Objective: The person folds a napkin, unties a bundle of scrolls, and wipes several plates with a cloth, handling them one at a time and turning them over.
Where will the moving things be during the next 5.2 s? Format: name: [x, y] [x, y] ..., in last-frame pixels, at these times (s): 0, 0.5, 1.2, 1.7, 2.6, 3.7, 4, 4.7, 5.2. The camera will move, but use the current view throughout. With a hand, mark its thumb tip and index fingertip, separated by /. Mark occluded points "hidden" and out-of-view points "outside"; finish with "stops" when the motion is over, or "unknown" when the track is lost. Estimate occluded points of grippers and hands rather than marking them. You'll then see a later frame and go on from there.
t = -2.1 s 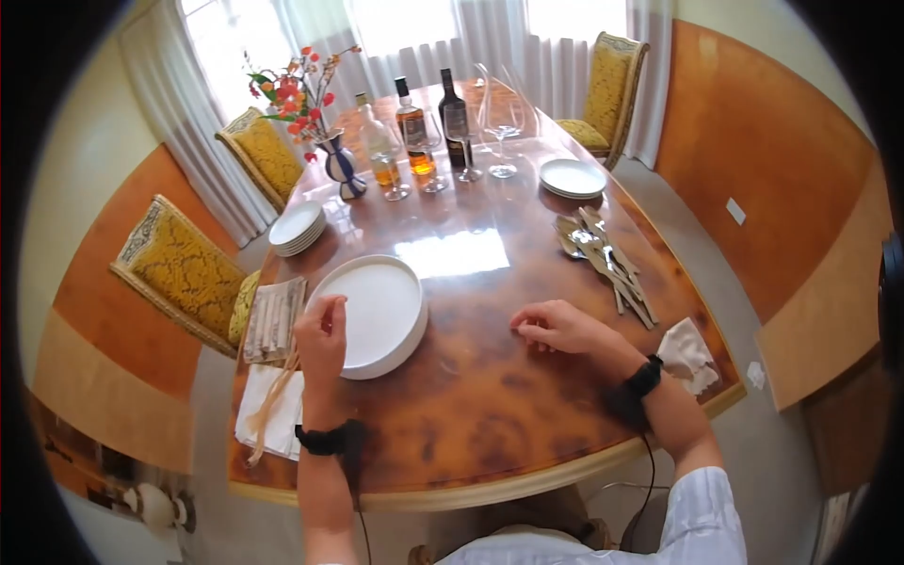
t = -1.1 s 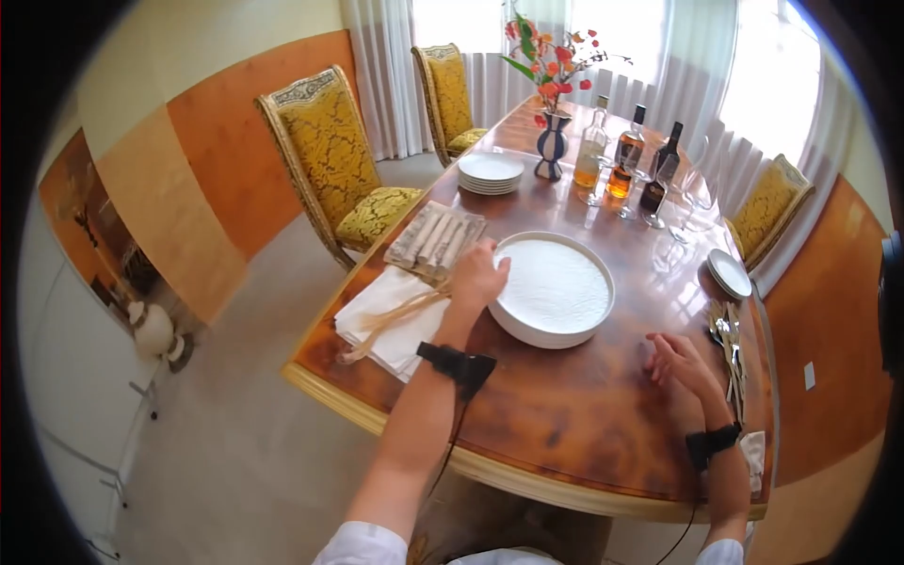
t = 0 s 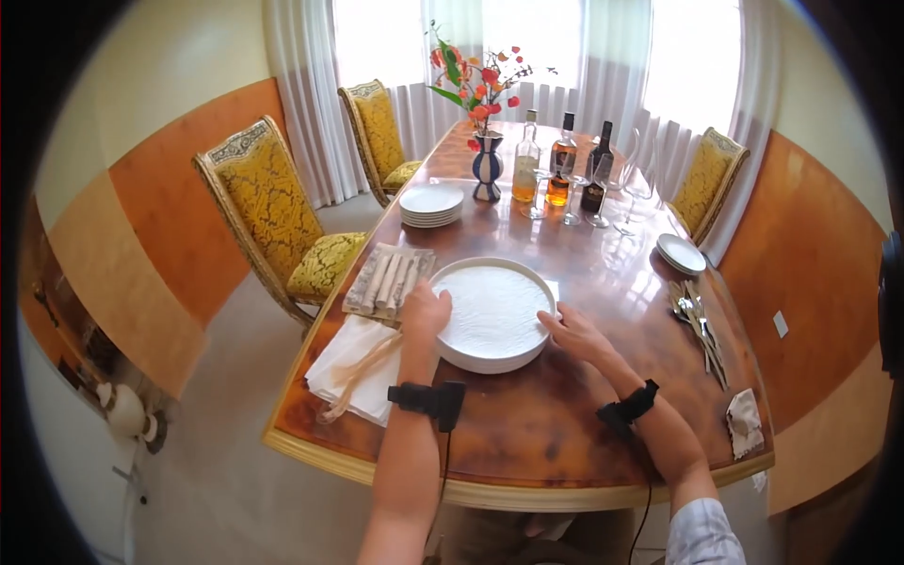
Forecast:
large white plate: [490, 307] [486, 295] [568, 316] [616, 369] [558, 372] [524, 238] [529, 242] stops
beige wiping cloth: [744, 422] [744, 422] [740, 416] [605, 411] [737, 376] [726, 402] stops
left hand: [445, 291]/[427, 285] [434, 275]/[433, 265] [514, 280]/[507, 270] [583, 332]/[585, 340] [502, 357]/[512, 346] [498, 226]/[500, 223] [508, 234]/[504, 239] [521, 255]/[519, 265] [546, 318]/[546, 324]
right hand: [540, 315]/[553, 321] [545, 317]/[550, 310] [746, 429]/[748, 416] [625, 427]/[630, 408] [736, 399]/[741, 384] [613, 334]/[609, 334] [614, 335]/[610, 336] [616, 341]/[612, 340] [612, 356]/[608, 351]

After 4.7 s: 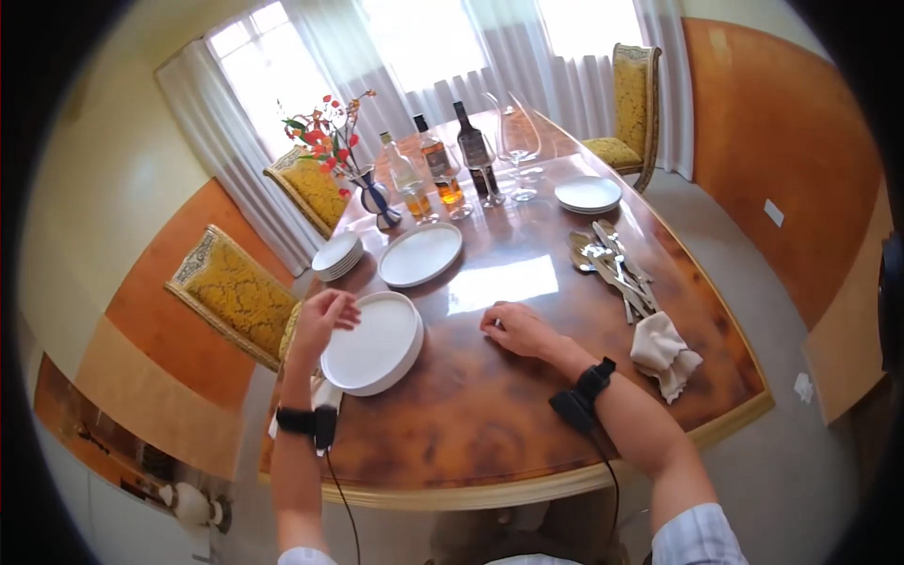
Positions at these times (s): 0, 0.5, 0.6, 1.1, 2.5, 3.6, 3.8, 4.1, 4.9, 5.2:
left hand: [345, 294]/[353, 300] [377, 340]/[385, 343] [378, 343]/[385, 345] [391, 363]/[386, 356] [400, 370]/[387, 368] [392, 370]/[380, 367] stops
right hand: [487, 330]/[487, 328] [480, 348]/[478, 343] [480, 349]/[479, 343] [482, 348]/[480, 340] [490, 353]/[490, 344] [478, 344]/[474, 336] [479, 338]/[478, 332] [492, 316]/[488, 320] [490, 323]/[488, 325] [488, 325]/[486, 323]

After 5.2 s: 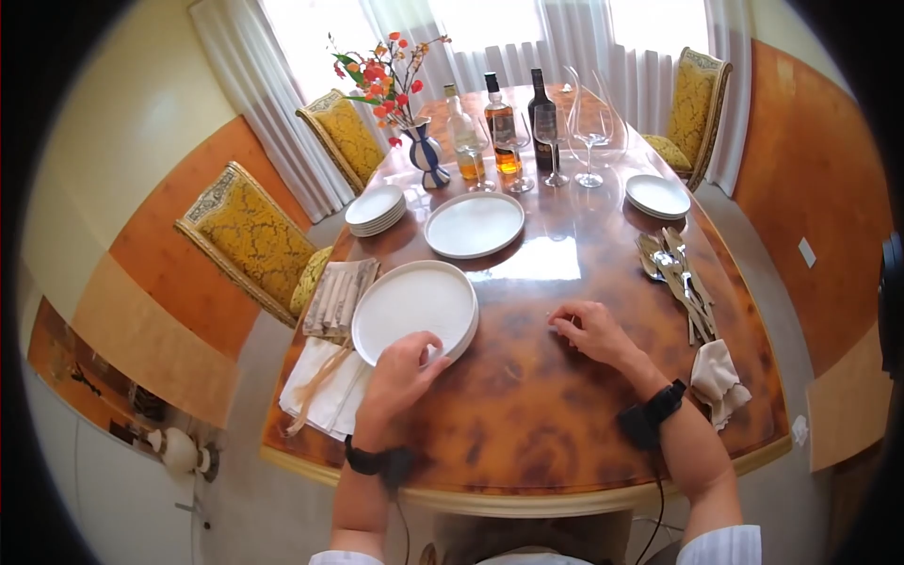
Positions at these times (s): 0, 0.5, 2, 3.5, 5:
small white plate: [373, 205] [373, 205] [519, 324] [530, 373] [510, 326]
beige wiping cloth: [719, 381] [719, 381] [719, 381] [476, 406] [515, 368]
left hand: [444, 360]/[435, 348] [410, 303]/[404, 295] [486, 376]/[500, 347] [472, 340]/[505, 352] [472, 355]/[486, 361]
right hand: [558, 322]/[554, 319] [552, 331]/[546, 323] [557, 322]/[541, 305] [495, 438]/[479, 422] [539, 384]/[533, 378]

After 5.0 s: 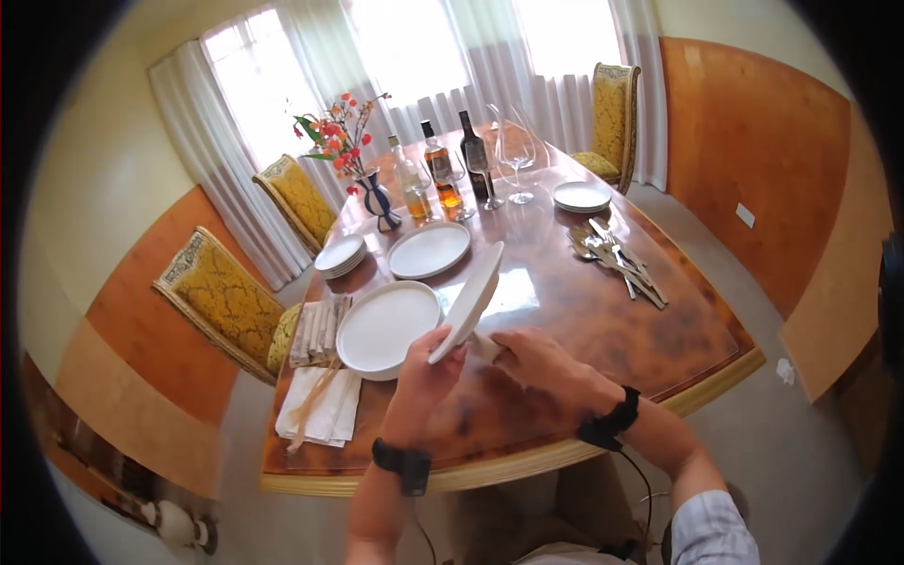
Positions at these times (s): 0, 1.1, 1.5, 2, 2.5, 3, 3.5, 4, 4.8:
small white plate: [469, 301] [506, 289] [457, 280] [502, 310] [468, 246] [432, 244] stops
beige wiping cloth: [483, 346] [551, 253] [588, 340] [641, 315] stops
left hand: [444, 328]/[455, 330] [501, 324]/[496, 313] [458, 308]/[463, 310] [486, 345]/[497, 314] [497, 353]/[503, 340] [459, 324]/[462, 311] [436, 312]/[439, 300] [360, 305]/[357, 298] [336, 346]/[331, 346]
right hand: [503, 343]/[498, 341] [545, 255]/[547, 247] [595, 348]/[583, 320] [546, 306]/[535, 308] [496, 239]/[494, 243] [454, 239]/[458, 243] [452, 238]/[464, 236] [532, 323]/[528, 325] [539, 330]/[532, 324]

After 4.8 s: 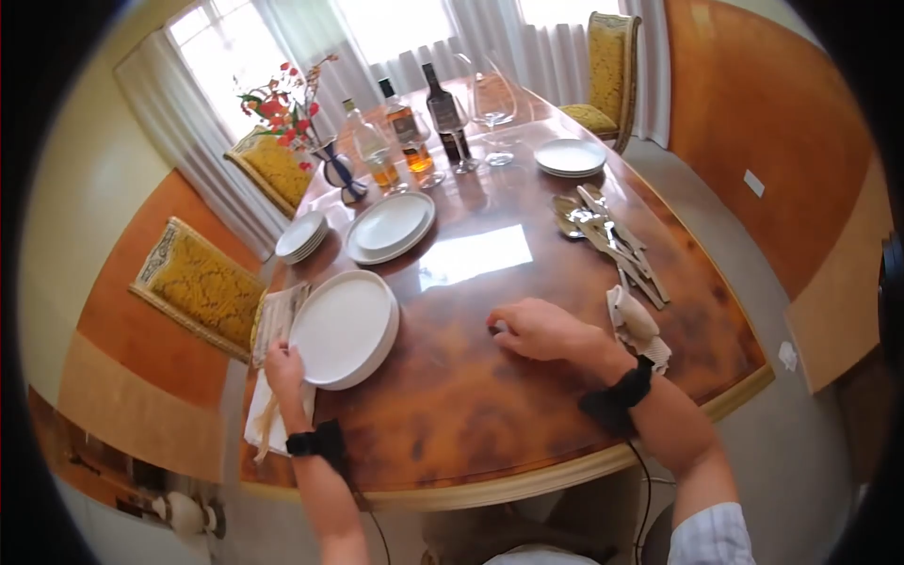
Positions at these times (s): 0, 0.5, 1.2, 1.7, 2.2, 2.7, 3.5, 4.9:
large white plate: [340, 326] [335, 324] [447, 334] [465, 343] [466, 346] [482, 352] [484, 365] [432, 285]
beige wiping cloth: [637, 328] [637, 328] [620, 322] [447, 331] [435, 334] [562, 248] [489, 347] [516, 254]
left hand: [292, 347]/[288, 347] [283, 346]/[285, 337] [375, 335]/[386, 315] [387, 318]/[409, 322] [377, 316]/[403, 324] [410, 344]/[414, 331] [477, 434]/[477, 392] [359, 277]/[379, 288]
right hand: [504, 337]/[497, 328] [500, 339]/[493, 326] [634, 350]/[630, 334] [431, 342]/[430, 326] [425, 355]/[414, 330] [552, 268]/[543, 262] [506, 354]/[497, 333] [536, 287]/[539, 251]

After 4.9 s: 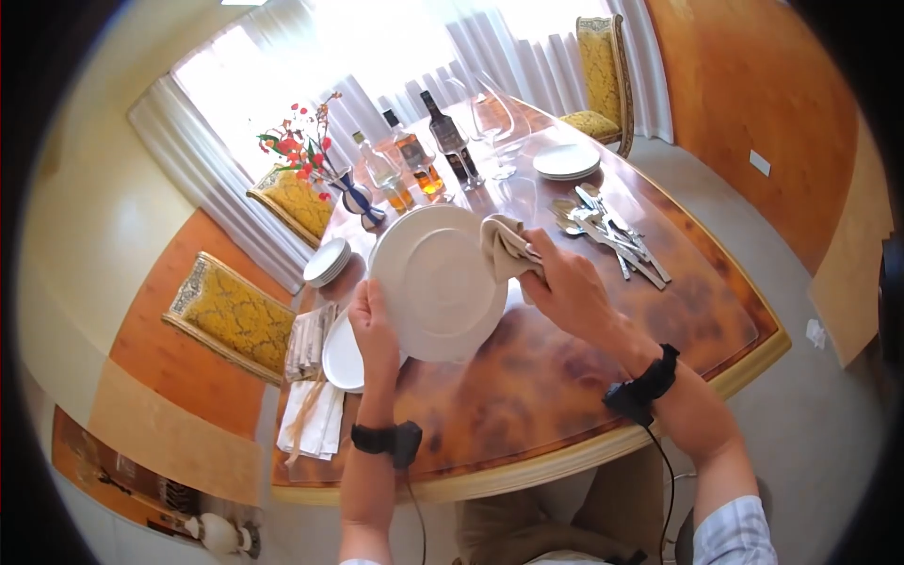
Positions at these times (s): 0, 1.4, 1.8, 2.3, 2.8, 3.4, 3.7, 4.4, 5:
large white plate: [438, 284] [473, 306] [472, 296] [477, 297] [473, 296] [477, 299] [481, 299] [489, 295] [490, 293]
beige wiping cloth: [507, 247] [684, 274] stops
left hand: [373, 281]/[392, 290] [491, 347]/[479, 340] [488, 346]/[485, 338] [549, 420]/[562, 425] [533, 372]/[553, 389] [526, 349]/[545, 362] [529, 354]/[545, 368] [535, 365]/[549, 378] [535, 382]/[549, 390]
right hand: [526, 273]/[524, 241] [544, 275]/[537, 294] [528, 275]/[530, 267] [528, 292]/[530, 274] [525, 297]/[524, 277] [525, 296]/[519, 274] [532, 281]/[530, 261] [532, 275]/[535, 257] [529, 277]/[537, 256]

